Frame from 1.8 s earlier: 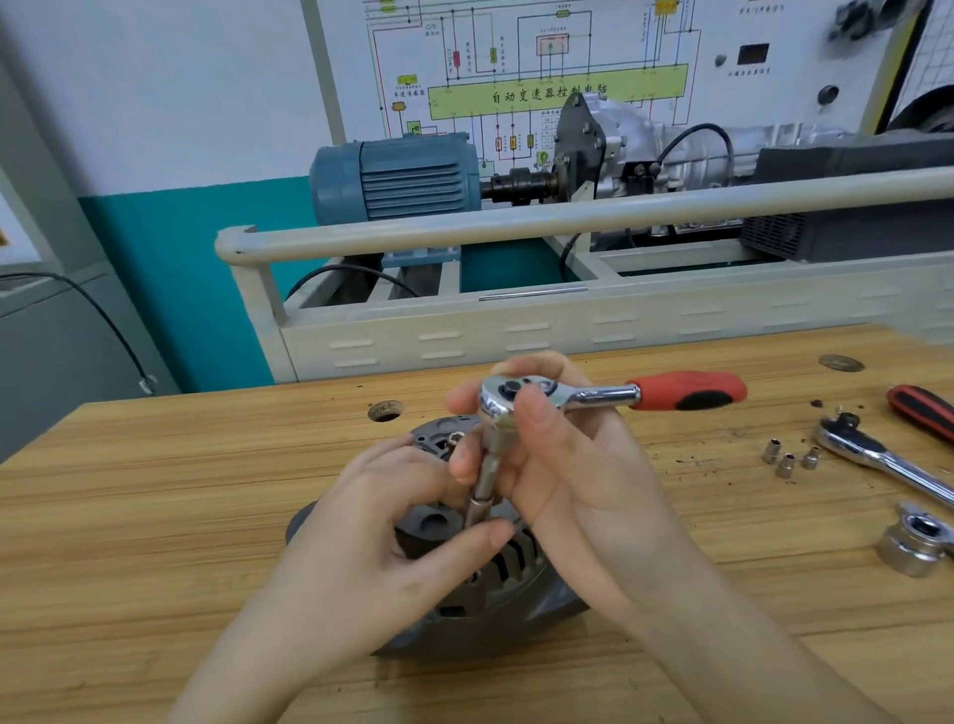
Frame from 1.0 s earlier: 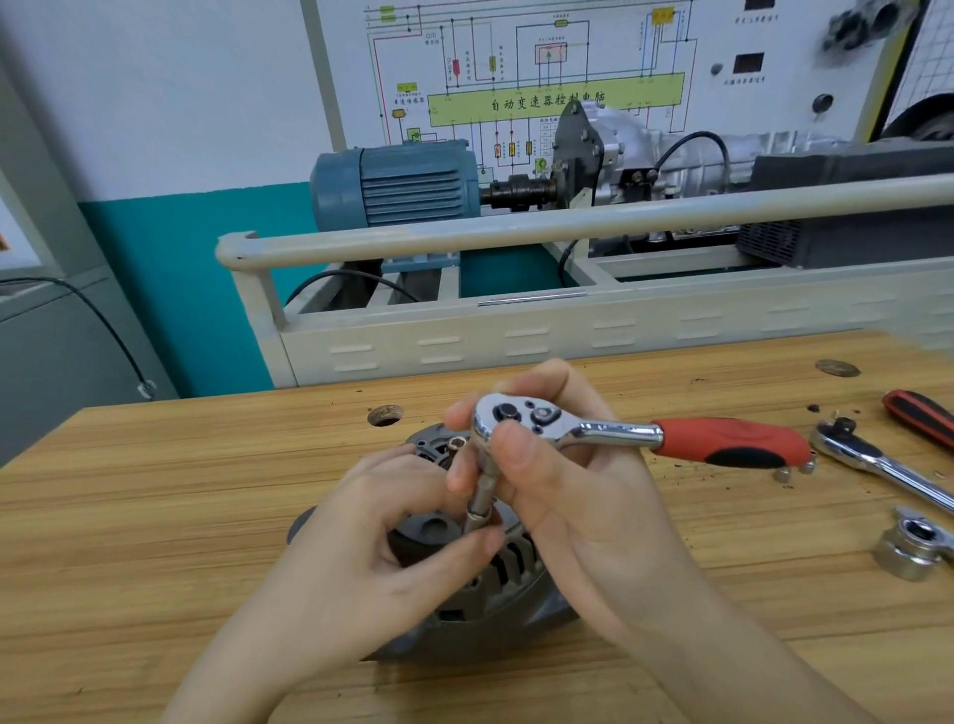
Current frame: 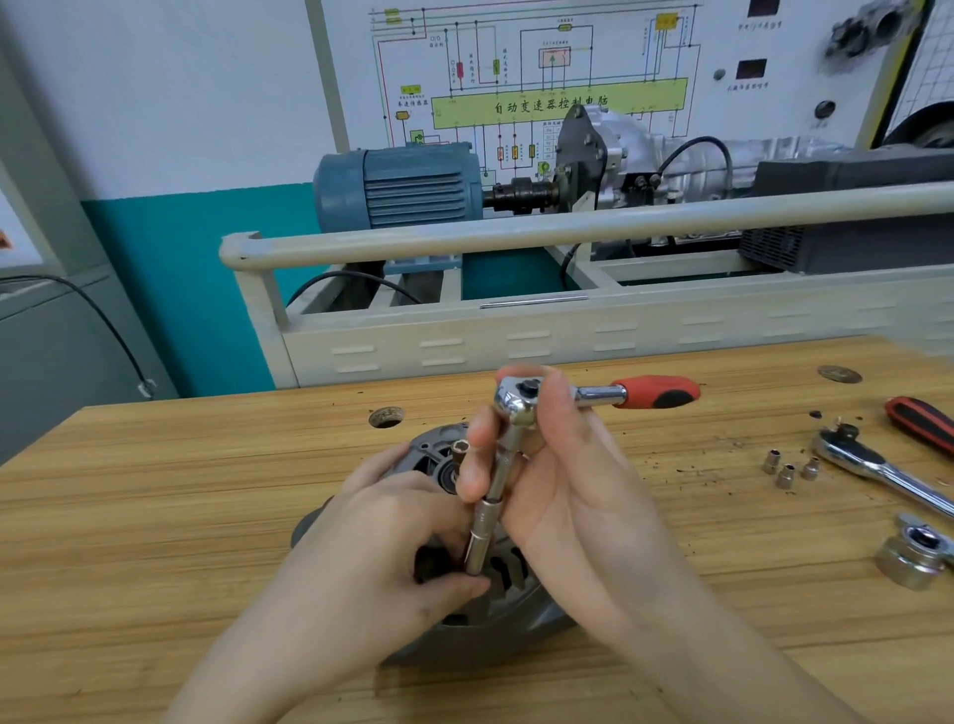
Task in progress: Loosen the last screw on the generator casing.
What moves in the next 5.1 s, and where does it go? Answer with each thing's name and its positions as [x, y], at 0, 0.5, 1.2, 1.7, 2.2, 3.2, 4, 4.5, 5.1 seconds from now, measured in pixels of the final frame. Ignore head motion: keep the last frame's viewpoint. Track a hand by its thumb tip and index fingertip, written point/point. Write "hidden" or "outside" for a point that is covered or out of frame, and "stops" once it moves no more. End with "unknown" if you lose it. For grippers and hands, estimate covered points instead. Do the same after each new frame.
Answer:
red-handled ratchet wrench with socket extension: [581, 396] [598, 421] [565, 382] [577, 385] [594, 404] [611, 429] [599, 401] [605, 410] [608, 415]
left hand: [507, 568]/[491, 553] [515, 580]/[465, 593] [499, 580]/[500, 528] [513, 576]/[512, 547] [529, 567]/[532, 512] [523, 563]/[507, 547] [522, 550]/[512, 555] [518, 556]/[511, 532] [525, 556]/[519, 538]
right hand: [554, 381]/[487, 387] [539, 424]/[513, 396] [545, 381]/[460, 396] [547, 379]/[473, 391] [544, 400]/[488, 394] [528, 434]/[507, 409] [554, 401]/[499, 395] [546, 410]/[504, 387] [539, 413]/[506, 391]

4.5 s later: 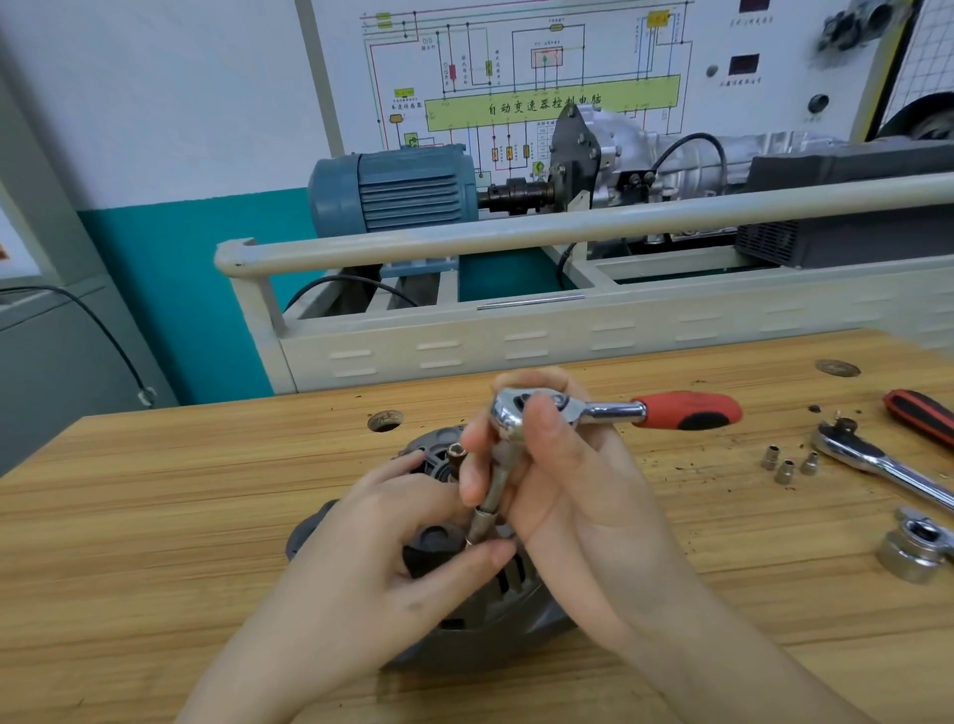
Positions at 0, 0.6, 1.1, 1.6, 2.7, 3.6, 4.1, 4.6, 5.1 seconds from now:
red-handled ratchet wrench with socket extension: [593, 412] [597, 417] [609, 433] [611, 425] [592, 400] [588, 396] [597, 403] [601, 402] [575, 397]
left hand: [512, 559]/[507, 535] [519, 560]/[515, 540] [527, 563]/[495, 549] [525, 565]/[490, 545] [516, 548]/[491, 537] [511, 545]/[491, 542] [514, 548]/[493, 540] [506, 543]/[503, 529] [501, 541]/[508, 502]
right hand: [534, 413]/[493, 391] [527, 417]/[496, 394] [531, 429]/[506, 404] [536, 423]/[515, 401] [574, 394]/[494, 391] [562, 397]/[482, 396] [563, 369]/[478, 401] [575, 375]/[482, 402] [532, 384]/[461, 368]

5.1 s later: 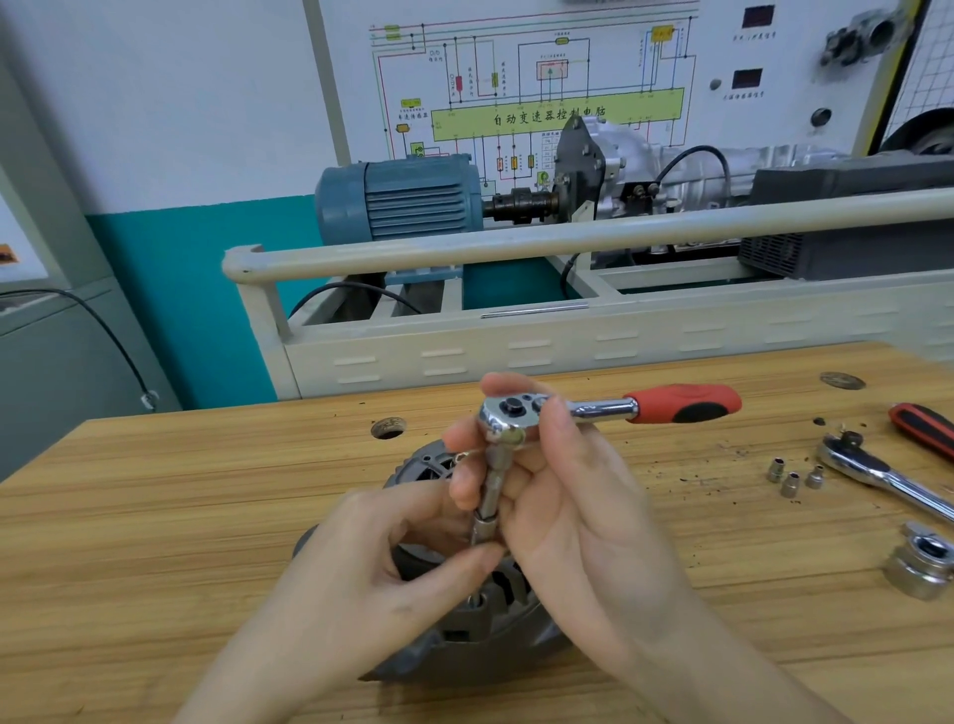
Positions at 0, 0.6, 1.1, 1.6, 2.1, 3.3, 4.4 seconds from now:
red-handled ratchet wrench with socket extension: [587, 411] [594, 446] [612, 444] [609, 426] [604, 429] [611, 439] [598, 413]
left hand: [510, 553]/[516, 514] [521, 565]/[519, 536] [530, 563]/[489, 543] [529, 560]/[503, 541] [525, 553]/[501, 549] [517, 547]/[500, 551] [525, 570]/[515, 557]
right hand: [544, 397]/[472, 380] [527, 441]/[477, 404] [552, 439]/[500, 407] [557, 416]/[498, 403] [550, 429]/[488, 411] [550, 426]/[501, 413] [559, 407]/[491, 404]

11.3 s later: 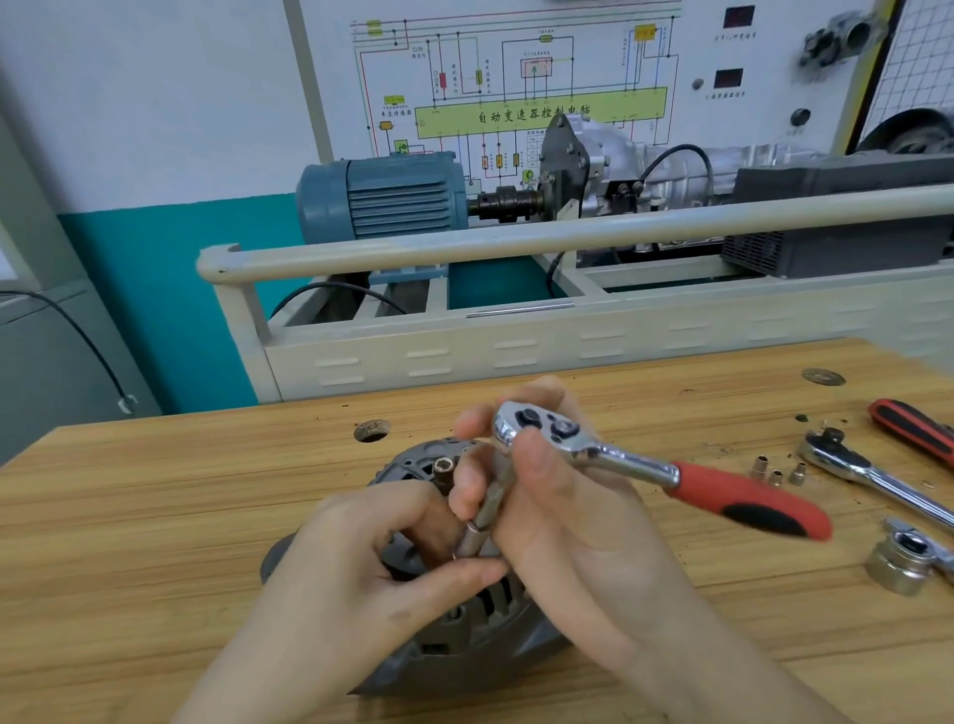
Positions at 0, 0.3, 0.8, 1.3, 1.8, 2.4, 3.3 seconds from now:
red-handled ratchet wrench with socket extension: hidden [565, 411] [572, 410] [567, 413] [564, 411] [563, 413] [482, 392]
left hand: [511, 590]/[474, 559] [492, 587]/[468, 563] [489, 574]/[482, 568] [489, 576]/[489, 562] [487, 583]/[488, 567] [491, 604]/[459, 582] [481, 597]/[440, 621]

